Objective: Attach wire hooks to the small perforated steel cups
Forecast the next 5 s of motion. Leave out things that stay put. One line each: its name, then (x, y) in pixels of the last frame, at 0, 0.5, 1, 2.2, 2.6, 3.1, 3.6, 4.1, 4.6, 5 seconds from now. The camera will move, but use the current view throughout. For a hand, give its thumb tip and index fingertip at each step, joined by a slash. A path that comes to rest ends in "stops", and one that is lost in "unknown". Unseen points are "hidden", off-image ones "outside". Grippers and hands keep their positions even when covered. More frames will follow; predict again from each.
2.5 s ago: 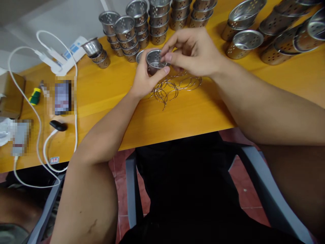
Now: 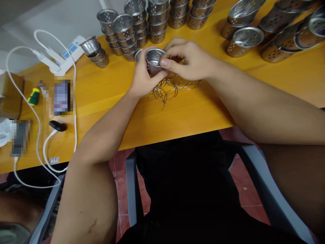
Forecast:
small perforated steel cup: (155, 61) (155, 60) (155, 58) (252, 24) (262, 24) stops
small perforated steel cup: (138, 56) (138, 56) (138, 56) (138, 56) (138, 56) (148, 57) (151, 57) stops
left hand: (166, 72)/(159, 49) (168, 73)/(158, 48) (166, 72)/(156, 45) (168, 73)/(164, 56) (157, 57)/(142, 38) (156, 67)/(144, 56) (159, 66)/(148, 49) (158, 63)/(145, 49) (159, 64)/(145, 49) (158, 65)/(143, 46)
right hand: (161, 65)/(161, 69) (162, 62)/(163, 66) (161, 68)/(158, 66) (225, 48)/(246, 40) (197, 33)/(198, 27) (179, 74)/(178, 63) (179, 81)/(179, 77) (159, 98)/(155, 93) (163, 84)/(161, 84) (165, 83)/(163, 82)

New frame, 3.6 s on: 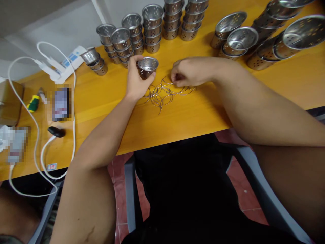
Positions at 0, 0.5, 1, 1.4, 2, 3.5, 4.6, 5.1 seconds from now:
small perforated steel cup: (147, 68) (148, 67) (147, 67) (147, 66) hidden (150, 69) (152, 71) (155, 73)
curved wire hook: hidden hidden (157, 90) (158, 89) (167, 67) (177, 32) (160, 59) (161, 61)
right hand: (174, 87)/(174, 84) (156, 103)/(152, 99) (160, 90)/(157, 90) (161, 89)/(160, 88) (167, 64)/(165, 64) (173, 30)/(183, 34) (159, 64)/(164, 61) (155, 66)/(163, 63)

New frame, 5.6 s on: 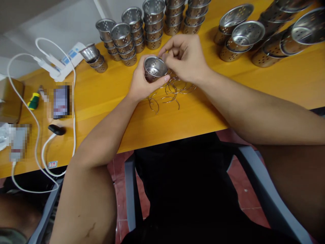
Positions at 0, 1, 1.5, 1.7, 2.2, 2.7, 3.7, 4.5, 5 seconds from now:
small perforated steel cup: (155, 69) (152, 72) (152, 72) (152, 72) (146, 69) (148, 70) (154, 74) (210, 21) (212, 27)
curved wire hook: (161, 59) (159, 63) (159, 63) (158, 63) (158, 60) (153, 69) hidden hidden hidden
left hand: (167, 80)/(157, 59) (166, 78)/(158, 60) (165, 80)/(158, 60) (165, 79)/(158, 60) (163, 75)/(152, 56) (162, 75)/(153, 57) (165, 81)/(157, 51) (162, 79)/(161, 58) (165, 78)/(162, 64)
right hand: (158, 62)/(160, 60) (156, 73)/(164, 65) (157, 73)/(165, 66) (157, 73)/(164, 66) (157, 63)/(163, 62) (158, 75)/(154, 74) (158, 84)/(153, 64) (203, 29)/outside (205, 42)/(222, 11)

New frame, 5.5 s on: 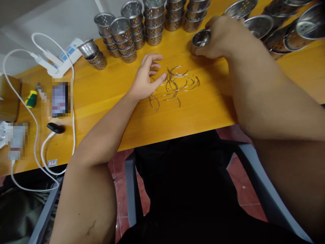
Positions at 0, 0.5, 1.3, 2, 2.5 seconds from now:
left hand: (164, 75)/(163, 61) (144, 57)/(135, 34) (137, 64)/(121, 34) (139, 65)/(128, 40) (142, 68)/(126, 43)

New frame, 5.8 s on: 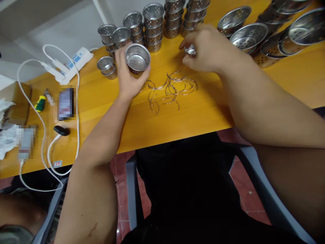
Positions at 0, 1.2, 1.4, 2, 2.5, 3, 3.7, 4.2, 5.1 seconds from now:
small perforated steel cup: (137, 59) (145, 66) (144, 65) (143, 66) (141, 65) (144, 69) (146, 70) (149, 71) (149, 70)
curved wire hook: hidden (166, 83) (166, 79) (164, 72) (160, 63) (159, 58) (159, 56) (159, 61) (160, 63)
left hand: (150, 68)/(132, 46) (156, 76)/(143, 56) (155, 76)/(142, 53) (155, 76)/(141, 52) (153, 76)/(139, 53) (156, 79)/(143, 59) (159, 83)/(145, 61) (158, 83)/(148, 60) (157, 83)/(149, 58)
right hand: (183, 62)/(175, 56) (172, 84)/(172, 81) (174, 79)/(170, 77) (172, 72)/(169, 70) (162, 70)/(167, 69) (161, 61)/(166, 59) (161, 59)/(164, 58) (165, 59)/(163, 60) (163, 61)/(162, 62)

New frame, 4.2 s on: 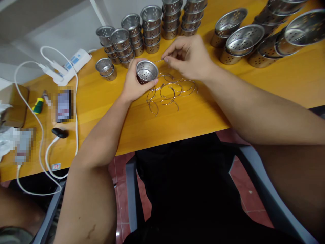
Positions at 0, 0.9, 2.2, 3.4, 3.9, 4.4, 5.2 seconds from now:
curved wire hook: (158, 62) (158, 64) (158, 67) (159, 61) (158, 60) (155, 67) (154, 71)
left hand: (157, 84)/(146, 62) (156, 84)/(147, 59) (161, 85)/(149, 64) (161, 87)/(153, 67) stops
right hand: (163, 60)/(162, 61) (162, 62)/(160, 63) (155, 68)/(158, 70) (160, 54)/(160, 61) (164, 52)/(160, 62) (158, 65)/(154, 69) (156, 70)/(151, 74)

